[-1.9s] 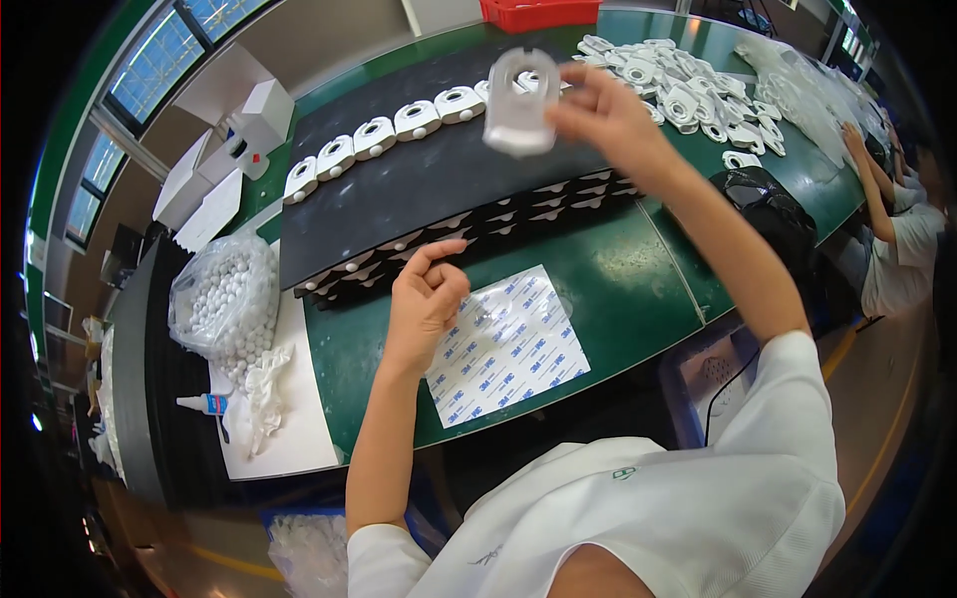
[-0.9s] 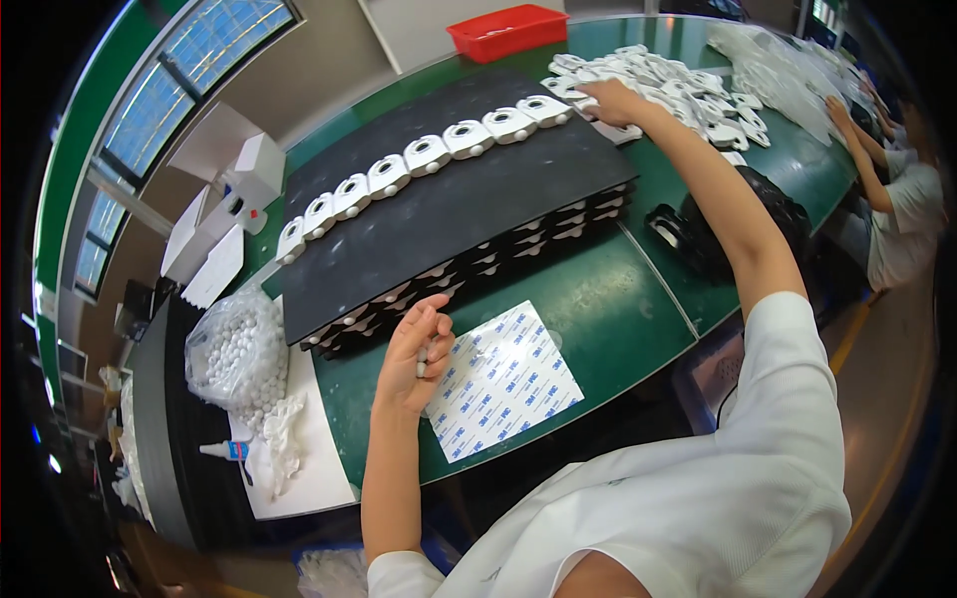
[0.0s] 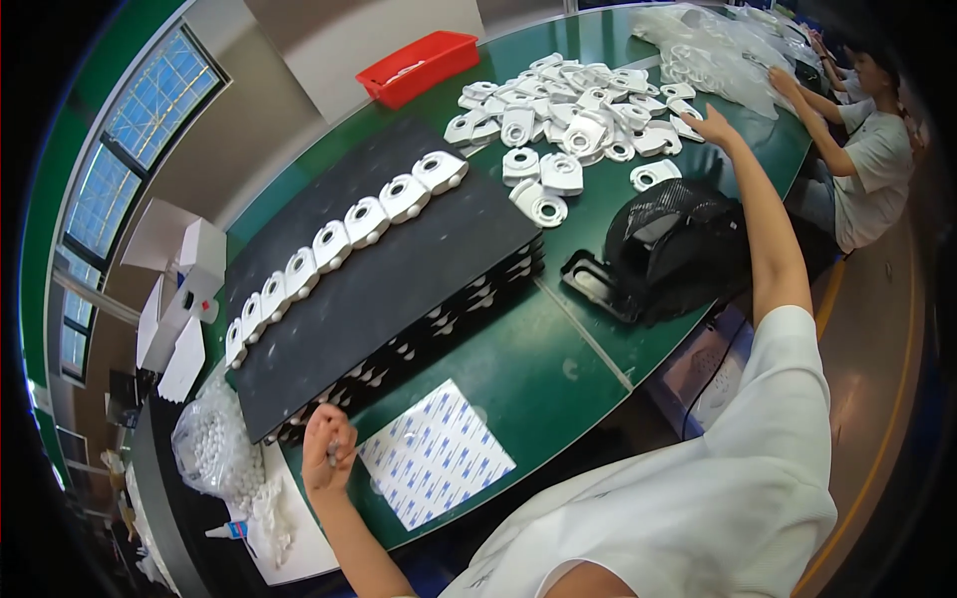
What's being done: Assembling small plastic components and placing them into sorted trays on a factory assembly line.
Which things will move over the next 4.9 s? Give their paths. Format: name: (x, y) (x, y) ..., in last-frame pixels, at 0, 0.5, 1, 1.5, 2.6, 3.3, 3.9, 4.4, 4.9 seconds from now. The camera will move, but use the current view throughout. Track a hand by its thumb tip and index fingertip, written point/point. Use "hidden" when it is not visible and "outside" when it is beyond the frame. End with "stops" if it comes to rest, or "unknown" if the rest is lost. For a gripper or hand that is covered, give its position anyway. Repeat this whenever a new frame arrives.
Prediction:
white plastic bracket: (655, 175) (655, 175) (646, 176) (479, 345) (390, 447) (396, 417) (391, 446) (395, 387) (397, 389)
small white ball: hidden hidden hidden (355, 409) (340, 397) (369, 414) (365, 404) (380, 404) (382, 405)
bunch of white plastic brackets: (621, 132) (578, 144) (525, 179) stops
left hand: (324, 422)/(333, 423) (324, 426)/(335, 428) (352, 426)/(348, 403) (338, 402)/(359, 391) (330, 402)/(348, 382) (373, 423)/(375, 404) (367, 410)/(375, 395) (386, 413)/(380, 390) (392, 415)/(382, 397)
right hand: (669, 114)/(698, 104) (576, 105)/(588, 109) (669, 170)/(654, 158) (549, 280)/(534, 271) (429, 413)/(423, 407) (432, 391)/(420, 381) (429, 408)/(424, 407) (422, 371)/(413, 355) (421, 374)/(411, 359)

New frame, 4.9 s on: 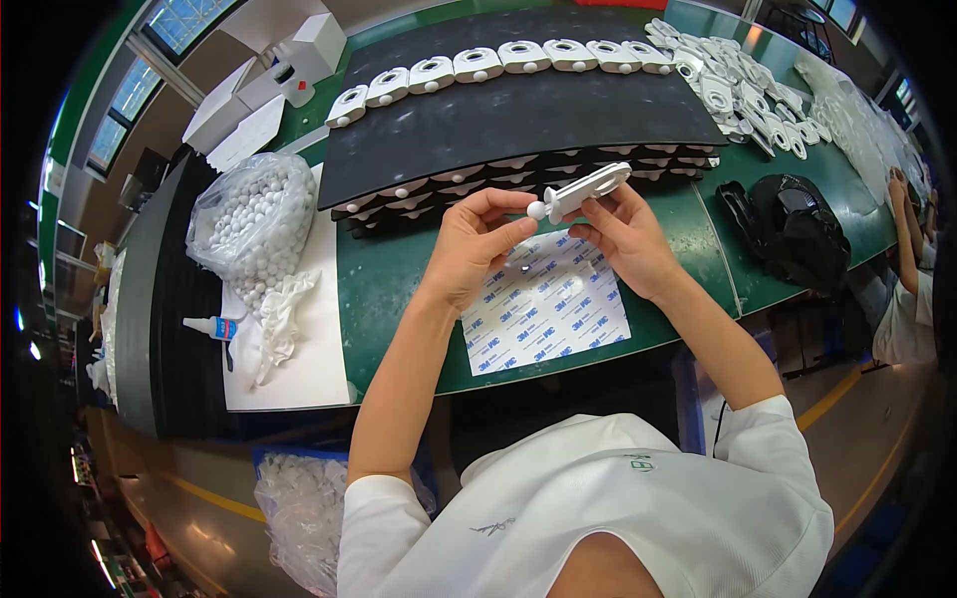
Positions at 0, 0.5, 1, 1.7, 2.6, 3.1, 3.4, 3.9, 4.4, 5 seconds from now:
white plastic bracket: (586, 190) (497, 148) (377, 129) (363, 154) (346, 143) stops
small white ball: (537, 209) (463, 181) (394, 159) hidden hidden (345, 161) stops
white wiping cloth: (256, 350) (256, 350) (256, 350) (256, 350) (256, 350) (256, 350) (254, 349) (256, 346) (429, 437) (596, 374)
left hand: (538, 226)/(531, 206) (519, 214)/(506, 196) (425, 165)/(428, 157) (384, 175)/(385, 183) (397, 173)/(410, 179) (328, 334)/(306, 326) (293, 328)/(279, 330) (234, 366)/(230, 370) (364, 439)/(359, 438) (494, 380)/(492, 369)
right hand: (587, 201)/(577, 185) (518, 167)/(499, 136) (388, 120)/(385, 116) (370, 144)/(373, 137) (369, 135)/(367, 124) (520, 304)/(490, 300) (521, 337)/(496, 332) (526, 337)/(506, 330) (466, 451)/(420, 378) (579, 347)/(579, 351)

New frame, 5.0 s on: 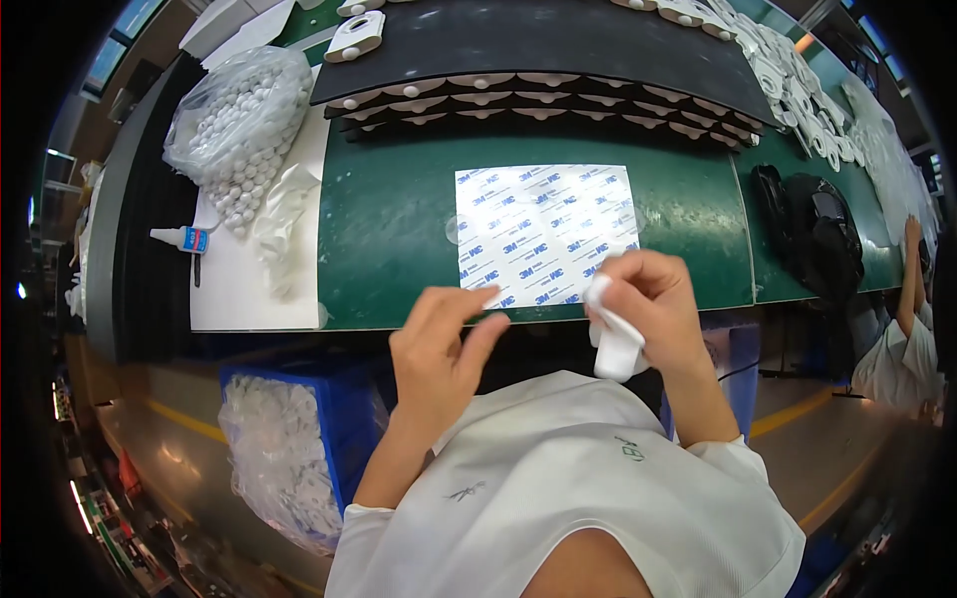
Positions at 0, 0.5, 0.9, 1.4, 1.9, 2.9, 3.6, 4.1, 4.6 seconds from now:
white plastic bracket: hidden hidden hidden hidden hidden (812, 133) (703, 195) (558, 172) (573, 171)
small white ball: hidden hidden hidden hidden hidden hidden (482, 173) (487, 135) (489, 138)
white wiping cloth: (615, 332) (572, 231) (584, 246) (433, 330) (222, 280) stops
left hand: (489, 319)/(489, 305) (460, 267)/(458, 261) (477, 287)/(463, 257) (370, 336)/(357, 312) (208, 291)/(182, 263) (484, 193)/(501, 191) (495, 185)/(493, 161) (489, 148)/(488, 130) (490, 154)/(486, 126)
right hand: (596, 297)/(595, 301) (581, 254)/(553, 228) (589, 247)/(577, 233) (643, 286)/(656, 256) (782, 131)/(783, 123) (823, 141)/(824, 135) (721, 217)/(724, 194) (582, 182)/(574, 170) (593, 182)/(588, 169)

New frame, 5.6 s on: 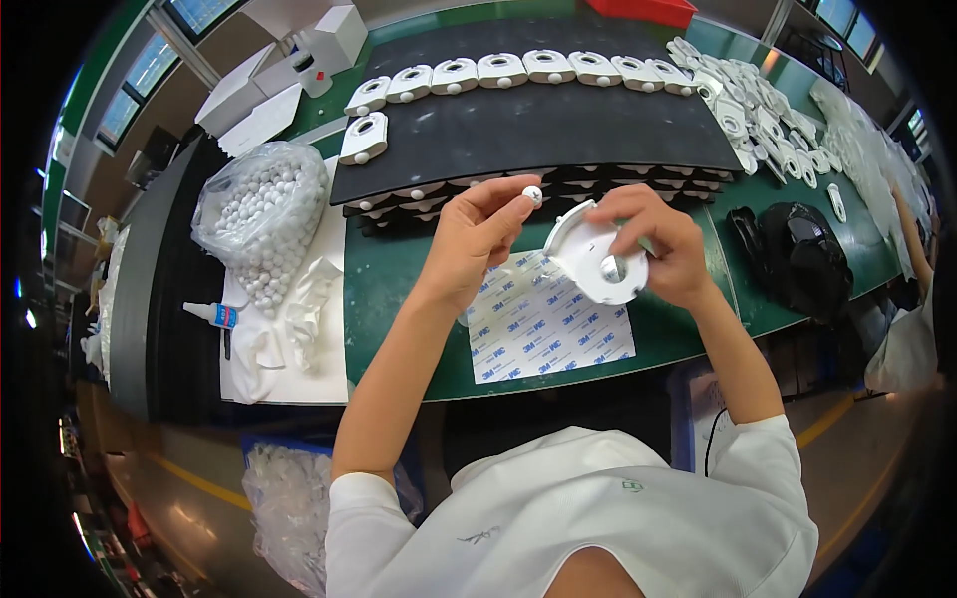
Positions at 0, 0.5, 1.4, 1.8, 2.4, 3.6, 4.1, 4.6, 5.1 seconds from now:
white plastic bracket: (595, 254) (610, 212) (601, 222) (593, 228) (417, 125) stops
white plastic bracket: hidden hidden hidden hidden hidden (760, 147) (555, 246) (554, 253) (548, 261)
small white ball: (532, 196) (539, 212) (552, 237) (547, 254) (414, 146) stops
small white ball: hidden hidden hidden hidden (481, 259) (497, 212) (501, 195) (504, 196) (509, 196)
left hand: (529, 204)/(536, 188) (537, 224)/(535, 207) (549, 238)/(546, 238) (555, 259)/(532, 261) (476, 183)/(515, 212) (484, 194)/(512, 210) (493, 199)/(504, 181) (496, 207)/(500, 188) (502, 205)/(508, 182)
right hand: (608, 257)/(620, 255) (606, 220)/(607, 205) (598, 225)/(598, 212) (588, 234)/(590, 223) (422, 114)/(435, 121) (777, 162)/(779, 154) (577, 259)/(571, 245) (574, 259)/(569, 247) (569, 265)/(561, 253)

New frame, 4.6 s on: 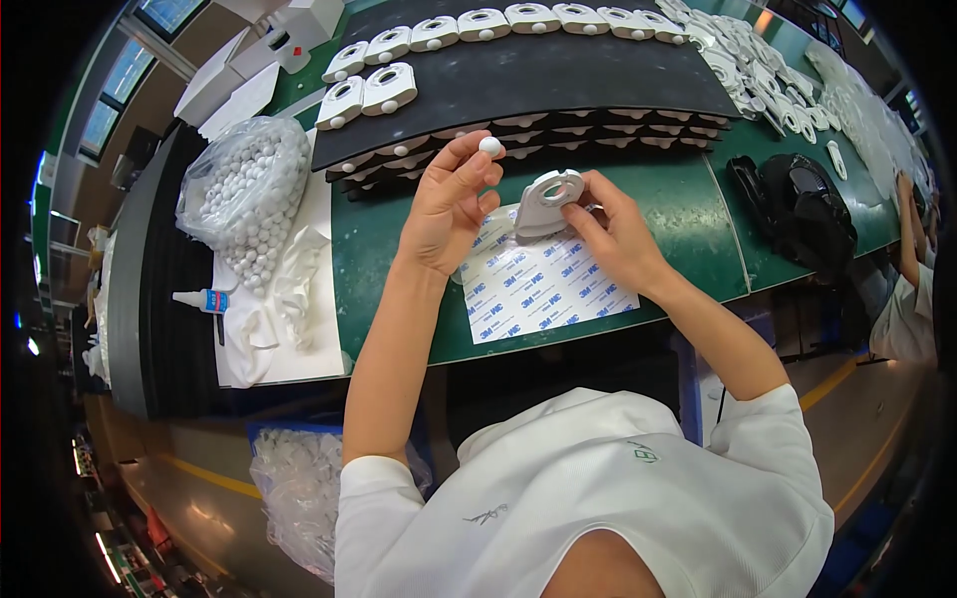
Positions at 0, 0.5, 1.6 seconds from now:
white plastic bracket: (547, 205) (542, 213) (600, 152)
small white ball: (490, 147) (496, 147) (532, 172)
left hand: (483, 157)/(486, 139) (488, 156)/(494, 132) (526, 183)/(528, 160)
right hand: (569, 210)/(563, 198) (564, 217)/(555, 205) (597, 166)/(595, 148)

